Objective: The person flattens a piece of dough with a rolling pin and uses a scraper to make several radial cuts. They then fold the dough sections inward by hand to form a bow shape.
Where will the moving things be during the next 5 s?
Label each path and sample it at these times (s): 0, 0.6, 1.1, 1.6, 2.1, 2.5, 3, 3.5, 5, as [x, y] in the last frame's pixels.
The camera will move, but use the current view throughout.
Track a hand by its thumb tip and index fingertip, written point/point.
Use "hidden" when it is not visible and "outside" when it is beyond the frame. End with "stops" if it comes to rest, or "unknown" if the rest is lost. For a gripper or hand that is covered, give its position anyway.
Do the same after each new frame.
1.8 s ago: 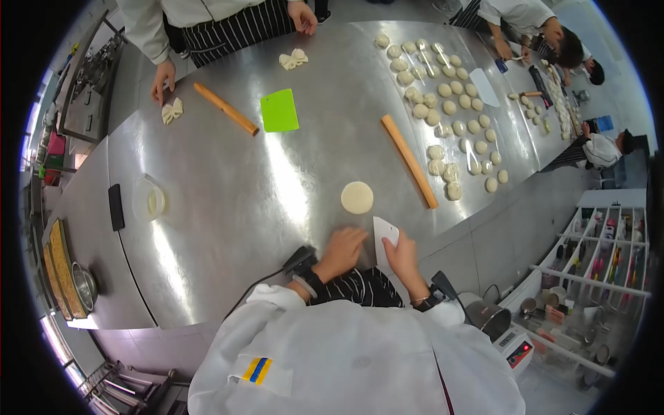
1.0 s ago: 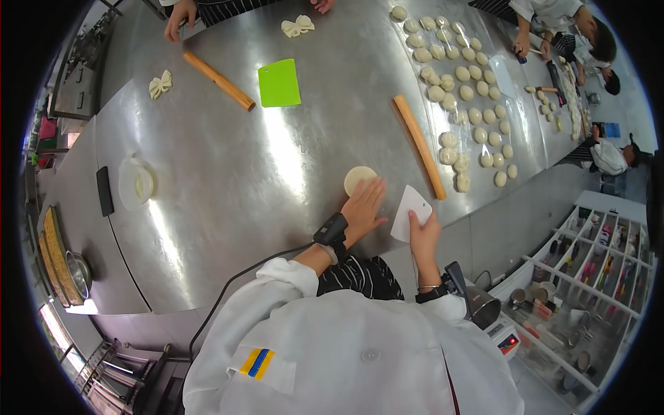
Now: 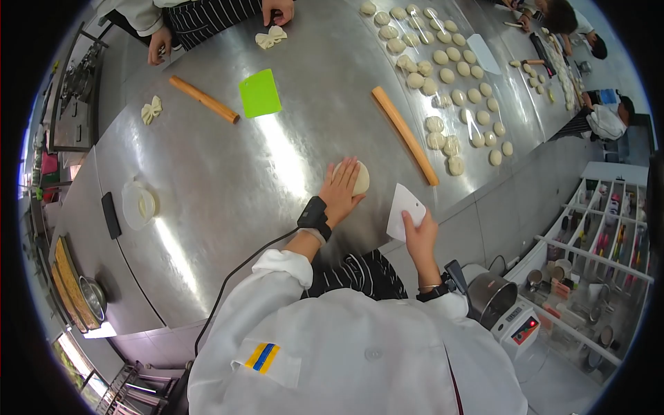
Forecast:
white plastic dough scraper: [405, 211] [375, 209] [364, 205] [363, 204] [364, 213] [368, 204] [372, 218] [365, 159] [343, 155]
left hand: [364, 197]/[359, 166] [345, 210]/[340, 182] [315, 216]/[310, 194] [316, 217]/[310, 195] [317, 217]/[311, 195] [317, 217]/[310, 195] [317, 217]/[311, 195] [316, 216]/[309, 196] [328, 254]/[314, 249]
right hand: [405, 212]/[414, 209] [373, 210]/[385, 208] [362, 204]/[373, 203] [360, 204]/[370, 201] [363, 214]/[373, 212] [367, 203]/[376, 199] [374, 224]/[383, 218] [378, 161]/[379, 155] [349, 151]/[347, 152]

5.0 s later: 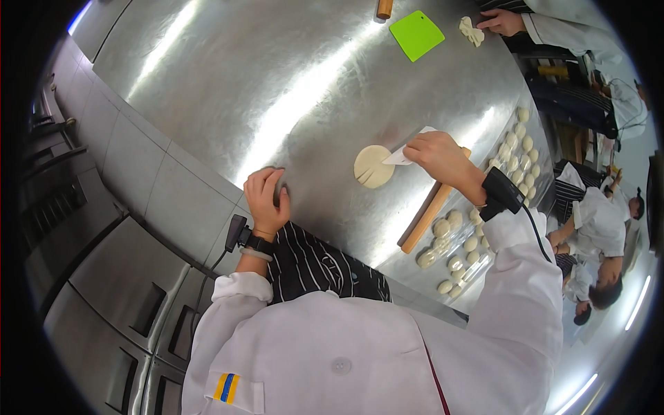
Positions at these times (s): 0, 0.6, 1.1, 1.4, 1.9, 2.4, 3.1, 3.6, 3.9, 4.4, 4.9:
white plastic dough scraper: [408, 151] [404, 151] [466, 137] [421, 195] [412, 190] [405, 186] [398, 181] [414, 205] [393, 197] [388, 194] [387, 195]
right hand: [416, 156]/[414, 155] [411, 157]/[412, 157] [474, 147]/[479, 146] [422, 202]/[431, 196] [416, 199]/[422, 195] [411, 196]/[415, 198] [410, 193]/[409, 191] [421, 221]/[423, 214] [391, 208]/[401, 205] [386, 205]/[395, 204] [385, 205]/[393, 204]

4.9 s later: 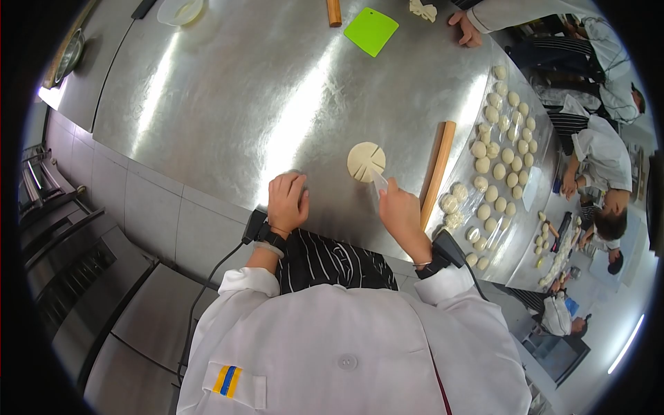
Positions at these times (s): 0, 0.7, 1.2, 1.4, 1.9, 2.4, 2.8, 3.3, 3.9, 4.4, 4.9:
white plastic dough scraper: [380, 184] [375, 182] [398, 229] [384, 212] [342, 173] [351, 152] [357, 152] [360, 151] [336, 126] [355, 152] [356, 156]
left hand: [303, 192]/[305, 175] [304, 191]/[304, 176] [305, 193]/[305, 177] [328, 207]/[331, 194] [341, 176]/[342, 169] [343, 146]/[351, 149] [352, 145]/[359, 149] [355, 139]/[361, 145] [323, 118]/[324, 120] [344, 144]/[345, 148] [348, 154]/[345, 155]
right hand: [380, 193]/[388, 190] [380, 193]/[383, 187] [399, 236]/[407, 230] [383, 221]/[393, 214] [353, 240]/[353, 223] [378, 239]/[378, 233] stops

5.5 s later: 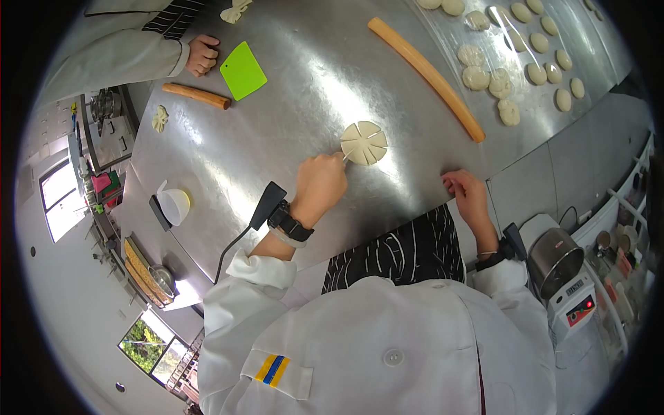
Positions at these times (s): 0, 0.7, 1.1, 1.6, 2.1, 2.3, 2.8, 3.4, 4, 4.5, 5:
white plastic dough scraper: [345, 157] [350, 162] [320, 230] [323, 221] [327, 203] [317, 201] [296, 198] [333, 127] stops
left hand: [339, 166]/[337, 168] [343, 173]/[342, 173] [320, 242]/[316, 242] [322, 234]/[319, 233] [315, 221]/[318, 216] [321, 198]/[323, 194] [293, 200]/[276, 179] [338, 232]/[338, 220] [329, 236]/[325, 232] [320, 227]/[318, 227] [319, 227]/[318, 227]
right hand: [456, 184]/[446, 177] [457, 183]/[447, 176] [460, 177]/[452, 173] [463, 168]/[458, 166] [460, 166]/[455, 165] [461, 165]/[456, 164] [438, 150]/[435, 147] [430, 155]/[421, 138] [448, 167]/[437, 151] [456, 167]/[446, 150] [455, 169]/[446, 152]

